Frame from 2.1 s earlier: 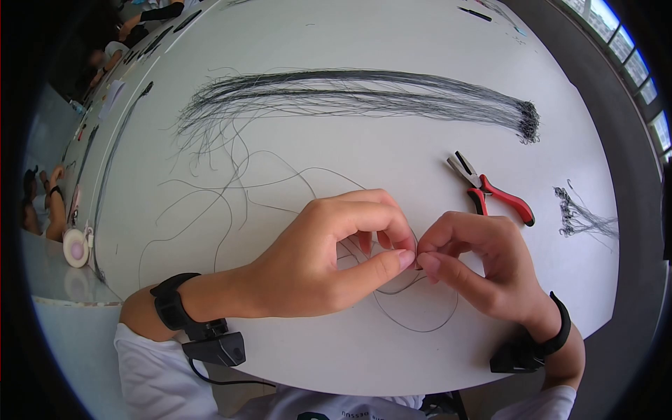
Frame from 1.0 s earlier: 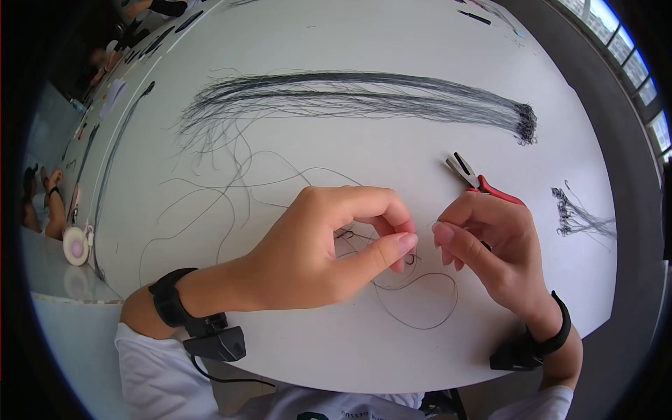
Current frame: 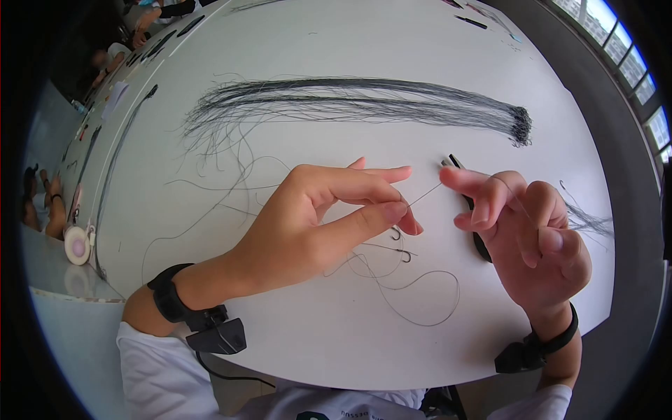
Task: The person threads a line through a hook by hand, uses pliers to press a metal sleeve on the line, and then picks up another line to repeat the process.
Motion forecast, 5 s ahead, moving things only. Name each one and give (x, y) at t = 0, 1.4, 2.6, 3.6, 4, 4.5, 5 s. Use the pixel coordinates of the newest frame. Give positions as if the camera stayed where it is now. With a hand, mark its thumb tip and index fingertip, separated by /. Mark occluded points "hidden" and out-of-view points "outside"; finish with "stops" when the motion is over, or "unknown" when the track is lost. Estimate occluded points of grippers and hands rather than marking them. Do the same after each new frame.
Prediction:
red and black pliers: (469, 194) (469, 194) (445, 185) (441, 202) (442, 202) (442, 202) (451, 186)
thin fishing line with hook: (422, 195) (423, 244) (381, 172) (387, 179) (387, 177) (390, 178) (398, 185)
left hand: (389, 214)/(404, 223) (405, 249)/(420, 253) (369, 183)/(384, 187) (376, 187)/(389, 193) (372, 185)/(380, 197) (370, 185)/(377, 199) (378, 186)/(385, 207)
right hand: (550, 237)/(535, 265) (437, 246)/(437, 237) (451, 208)/(459, 212) (438, 219)/(452, 227) (441, 214)/(455, 226) (442, 214)/(455, 226) (454, 210)/(461, 204)

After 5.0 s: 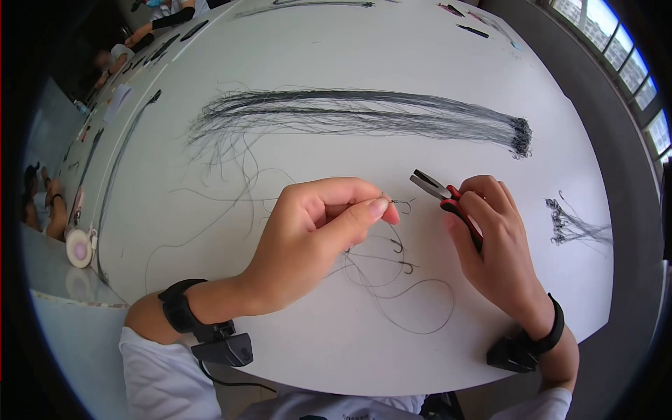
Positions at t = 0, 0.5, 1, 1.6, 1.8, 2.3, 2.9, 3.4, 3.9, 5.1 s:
thin fishing line with hook: (401, 203) (422, 239) (419, 246) (429, 141) (404, 100) (393, 63) (393, 127) (388, 133) (383, 129) hidden
left hand: (382, 204)/(388, 223) (400, 244)/(410, 250) (402, 251)/(407, 261) (298, 102)/(333, 109) (268, 75)/(304, 81) (239, 51)/(252, 64) (262, 116)/(266, 124) (257, 134)/(256, 136) (254, 123)/(251, 120) (248, 127)/(244, 120)
right hand: (454, 223)/(461, 217) (438, 243)/(434, 247) (434, 255)/(432, 257) (502, 178)/(488, 185) (530, 157)/(516, 158) (564, 134)/(553, 137) (527, 148)/(521, 151) (517, 151)/(513, 148) (521, 147)/(517, 145) (521, 152)/(520, 147)

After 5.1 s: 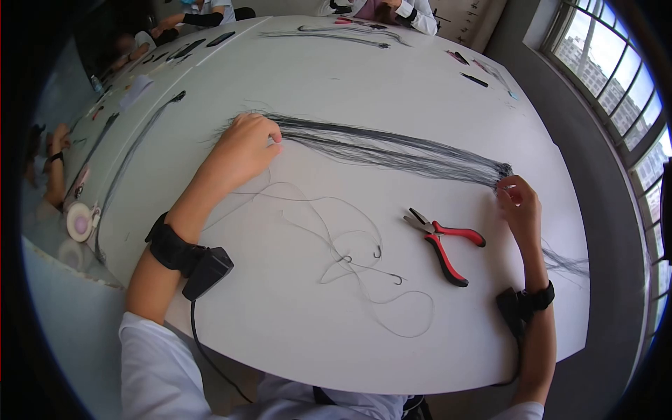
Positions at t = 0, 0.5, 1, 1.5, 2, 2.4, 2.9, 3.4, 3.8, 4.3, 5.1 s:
thin fishing line with hook: (378, 249) (378, 249) (407, 248) (419, 254) (419, 250) (421, 252) (423, 254) (421, 259) (423, 262) (421, 256) (431, 233)
left hand: (275, 146)/(271, 140) (366, 236)/(373, 221) (394, 249)/(394, 242) (399, 254)/(404, 249) (399, 253)/(408, 246) (399, 255)/(410, 249) (400, 255)/(411, 249) (402, 259)/(410, 254) (404, 263)/(411, 256) (402, 259)/(407, 254) (408, 238)/(413, 250)
right hand: (502, 193)/(501, 188) (502, 189)/(504, 189) (465, 214)/(460, 214) (425, 272)/(420, 272) (429, 261)/(424, 263) (436, 250)/(440, 238) (431, 261)/(435, 254) (430, 266)/(420, 273) (430, 264)/(418, 278) (431, 264)/(422, 262) (461, 229)/(447, 239)

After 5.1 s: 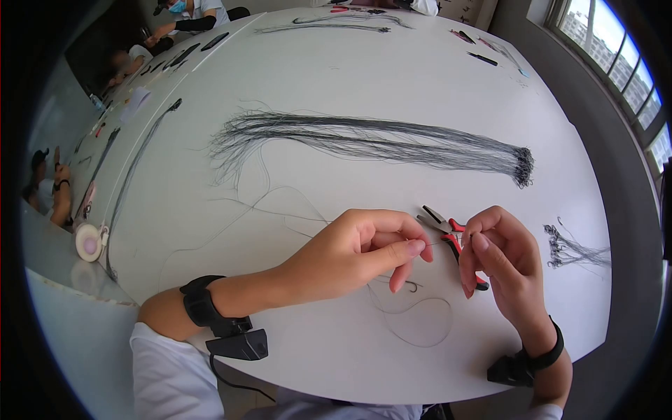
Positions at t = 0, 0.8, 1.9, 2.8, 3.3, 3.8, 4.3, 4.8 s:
thin fishing line with hook: (445, 241) (398, 256) (394, 265) (390, 263) (463, 256) (467, 216) (411, 196) (385, 233)
left hand: (419, 247)/(426, 259) (403, 204)/(410, 232) (381, 172)/(392, 206) (357, 161)/(384, 177) (421, 263)/(433, 278) (404, 236)/(415, 272) (379, 182)/(409, 195) (343, 158)/(359, 176)
right hand: (480, 234)/(464, 245) (425, 325)/(420, 322) (423, 326)/(416, 328) (443, 350)/(431, 356) (559, 240)/(539, 271) (514, 206)/(502, 229) (534, 243)/(521, 265) (453, 337)/(454, 337)

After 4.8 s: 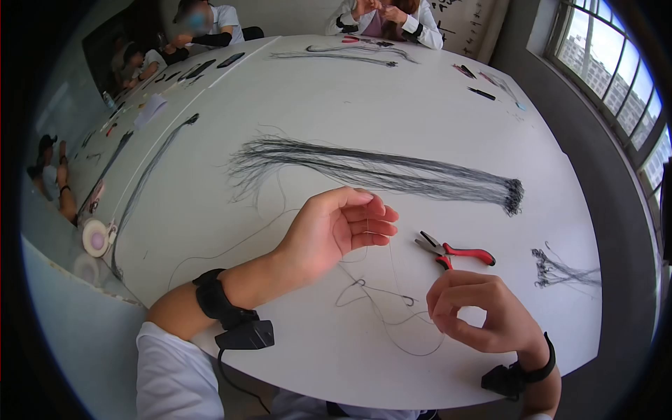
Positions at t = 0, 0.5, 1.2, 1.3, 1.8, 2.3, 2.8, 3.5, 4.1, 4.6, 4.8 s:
thin fishing line with hook: (391, 250) (422, 303) (426, 290) (424, 286) (399, 270) (409, 284) (456, 229) (417, 266) (405, 294) (424, 297) (428, 288)
left hand: (357, 187)/(371, 203) (413, 273)/(419, 304) (408, 258)/(421, 282) (405, 250)/(419, 276) (372, 190)/(393, 203) (408, 236)/(421, 243) (401, 231)/(419, 263) (405, 226)/(423, 249) (415, 261)/(427, 267) (416, 301)/(418, 315) (421, 292)/(429, 305)
right hand: (446, 338)/(446, 339) (425, 313)/(419, 316) (436, 302)/(429, 310) (434, 295)/(430, 299) (421, 373)/(427, 374) (472, 386)/(459, 393) (520, 214)/(514, 231) (426, 297)/(428, 297) (422, 326)/(419, 322) (436, 303)/(436, 298) (439, 291)/(440, 286)

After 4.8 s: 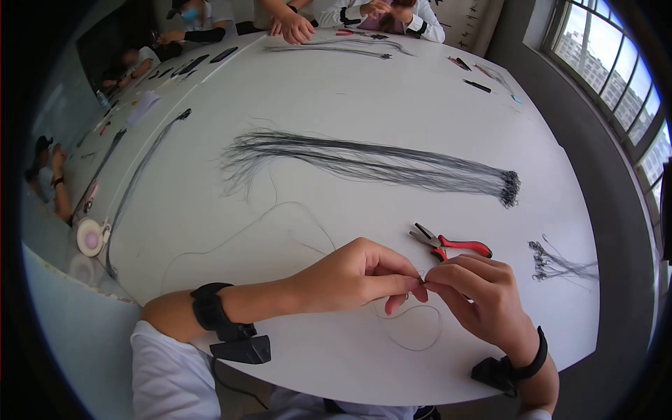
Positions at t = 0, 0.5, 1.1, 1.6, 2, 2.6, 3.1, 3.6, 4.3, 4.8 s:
thin fishing line with hook: (423, 281) (423, 277) (402, 232) (401, 224) (402, 224) (406, 231) (408, 235) (407, 233) (410, 239) (425, 272)
left hand: (416, 285)/(424, 299) (415, 275)/(423, 288) (389, 236)/(398, 248) (388, 233)/(400, 236) (392, 228)/(405, 238) (396, 236)/(410, 244) (397, 236)/(407, 252) (393, 235)/(396, 254) (397, 239)/(398, 261) (413, 265)/(412, 289)
right hand: (434, 285)/(435, 279) (436, 281)/(438, 275) (447, 275)/(464, 264) (446, 255)/(453, 253) (435, 268)/(445, 265) (434, 268)/(442, 269) (436, 264)/(447, 269) (438, 262)/(447, 269) (442, 262)/(451, 263) (432, 277)/(429, 273)

